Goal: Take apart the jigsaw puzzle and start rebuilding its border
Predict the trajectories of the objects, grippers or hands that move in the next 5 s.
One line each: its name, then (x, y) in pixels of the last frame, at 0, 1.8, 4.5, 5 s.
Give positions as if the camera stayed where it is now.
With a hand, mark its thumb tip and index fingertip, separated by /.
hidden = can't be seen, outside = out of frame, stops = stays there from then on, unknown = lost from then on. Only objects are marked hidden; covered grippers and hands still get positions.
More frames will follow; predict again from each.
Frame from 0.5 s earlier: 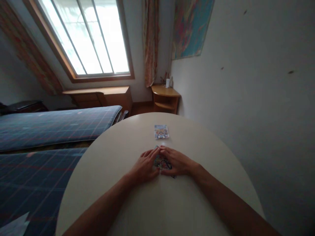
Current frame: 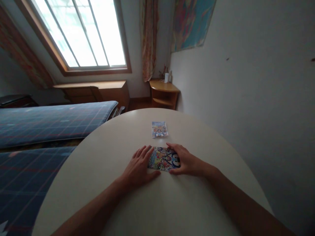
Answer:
colorful jigsaw puzzle: (162, 159) (158, 166) stops
right hand: (171, 174)/(166, 145) (167, 162)/(162, 151) (168, 159)/(163, 151) (168, 159)/(163, 150)

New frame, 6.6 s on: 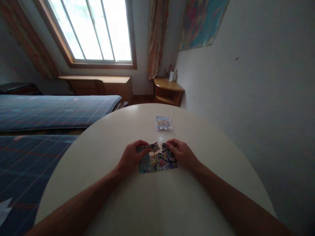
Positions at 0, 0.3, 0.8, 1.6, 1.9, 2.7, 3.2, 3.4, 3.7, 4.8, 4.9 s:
left hand: (150, 149)/(149, 146) (150, 149)/(150, 146) (150, 148)/(152, 148) (150, 149)/(152, 147) (150, 149)/(153, 147) (149, 150)/(152, 148) (155, 154)/(156, 147) (157, 156)/(158, 151) (156, 155)/(157, 152) (147, 145)/(148, 146) (143, 143)/(144, 144)
right hand: (166, 145)/(164, 146) (164, 149)/(162, 148) (165, 148)/(163, 148) (170, 143)/(167, 141) (172, 144)/(170, 141) (176, 151)/(175, 151) (168, 147)/(167, 151) (163, 151)/(161, 153) (162, 153)/(158, 149) (172, 147)/(172, 148) (173, 147)/(174, 148)

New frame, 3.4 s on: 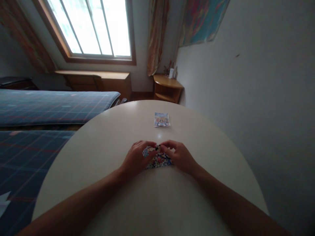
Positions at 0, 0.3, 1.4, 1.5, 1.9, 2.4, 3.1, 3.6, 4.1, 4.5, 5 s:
colorful jigsaw puzzle: (157, 159) (156, 158) (155, 157) (155, 157) (155, 157) (155, 159) (155, 167) (154, 169) (155, 170) stops
short strip of dark puzzle pieces: hidden hidden (145, 141) (143, 139) (139, 138) stops
left hand: (155, 151)/(156, 147) (154, 150)/(155, 147) (145, 141)/(146, 142) (142, 139)/(143, 140) (135, 137)/(136, 135) (148, 152)/(148, 147) (152, 152)/(153, 151) (141, 156)/(144, 149) (142, 156)/(143, 155) (143, 156)/(144, 154) (146, 154)/(147, 152)
right hand: (161, 146)/(158, 149) (160, 148)/(156, 145) (170, 142)/(170, 144) (171, 143)/(172, 144) (163, 149)/(162, 144) (160, 160)/(161, 149) (157, 153)/(156, 152) (165, 146)/(164, 146) (167, 147)/(162, 145) (168, 145)/(164, 145) (167, 145)/(163, 143)

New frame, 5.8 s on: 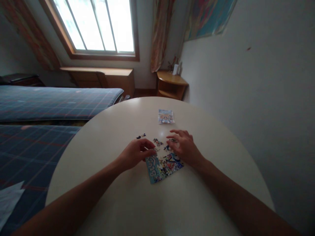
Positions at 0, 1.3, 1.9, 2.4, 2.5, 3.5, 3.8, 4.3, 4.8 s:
left hand: (155, 153)/(154, 150) (157, 148)/(155, 151) (157, 150)/(155, 151) (152, 145)/(150, 145) (154, 145)/(151, 145) (156, 149)/(154, 152) (151, 146)/(150, 149) (153, 148)/(151, 152) (153, 155)/(151, 153)
right hand: (168, 142)/(166, 139) (161, 148)/(159, 148) (161, 147)/(161, 147) (167, 143)/(164, 137) (160, 149)/(159, 144) (159, 151)/(157, 150) (161, 150)/(162, 145) (159, 155)/(161, 155) (162, 163)/(159, 156)

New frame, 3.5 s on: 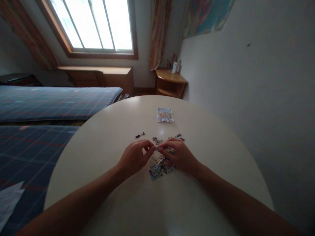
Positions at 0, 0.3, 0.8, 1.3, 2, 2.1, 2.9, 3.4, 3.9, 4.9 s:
colorful jigsaw puzzle: (162, 167) (162, 167) (162, 167) (162, 167) (165, 165) (165, 165) (167, 165) (167, 165) (164, 162) (169, 164)
teal puzzle corner fragment: hidden hidden hidden hidden (154, 171) (154, 171) (152, 170) (152, 170) (148, 171) (147, 171)
left hand: (155, 147)/(154, 151) (150, 144)/(150, 147) (153, 146)/(151, 151) (153, 154)/(151, 151) (153, 160)/(154, 159) (153, 159)/(153, 159) (147, 149)/(146, 151) (149, 166)/(147, 164) (150, 158)/(152, 156) (147, 149)/(147, 150)
right hand: (158, 149)/(156, 148) (161, 149)/(161, 144) (159, 153)/(160, 154) (161, 161)/(159, 155) (164, 148)/(163, 148) (165, 148)/(163, 148) (169, 148)/(165, 147) (166, 153)/(165, 148) (155, 164)/(154, 157) (164, 148)/(160, 146)

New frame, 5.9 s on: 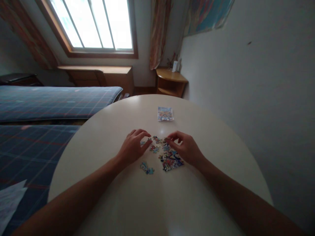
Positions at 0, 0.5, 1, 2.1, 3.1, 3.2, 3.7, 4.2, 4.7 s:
colorful jigsaw puzzle: (171, 161) (171, 161) (171, 161) (171, 161) (170, 159) (170, 160) (170, 162) (170, 165) (164, 154)
left hand: (151, 141)/(151, 138) (158, 150)/(157, 150) (158, 147)/(156, 149) (145, 170)/(146, 168) (158, 159)/(158, 151) (160, 167)/(162, 155) (159, 158)/(159, 159) (161, 161)/(162, 159) (154, 147)/(153, 148)
right hand: (165, 140)/(167, 140) (160, 147)/(161, 151) (162, 147)/(163, 152) (162, 164)/(161, 154) (167, 171)/(165, 153) (166, 171)/(165, 155) (168, 174)/(167, 154) (169, 177)/(169, 160) (164, 159)/(161, 148)

